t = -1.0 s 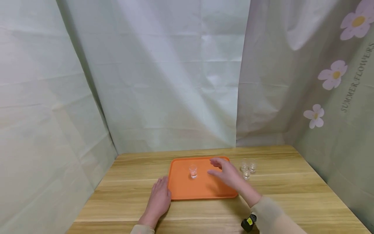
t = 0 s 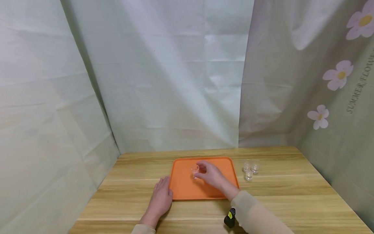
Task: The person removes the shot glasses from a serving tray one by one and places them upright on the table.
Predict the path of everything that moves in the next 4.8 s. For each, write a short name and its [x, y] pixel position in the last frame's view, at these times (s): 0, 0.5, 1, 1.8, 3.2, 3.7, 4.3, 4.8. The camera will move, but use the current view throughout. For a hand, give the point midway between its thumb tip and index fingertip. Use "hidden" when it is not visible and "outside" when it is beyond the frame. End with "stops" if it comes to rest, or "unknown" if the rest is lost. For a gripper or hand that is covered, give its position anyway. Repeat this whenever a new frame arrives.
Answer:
clear shot glass: [195, 172] [195, 172] [197, 173] [209, 174] [248, 179] [261, 176] stops
right hand: [189, 169] [188, 171] [189, 172] [201, 173] [239, 177] [252, 173] stops

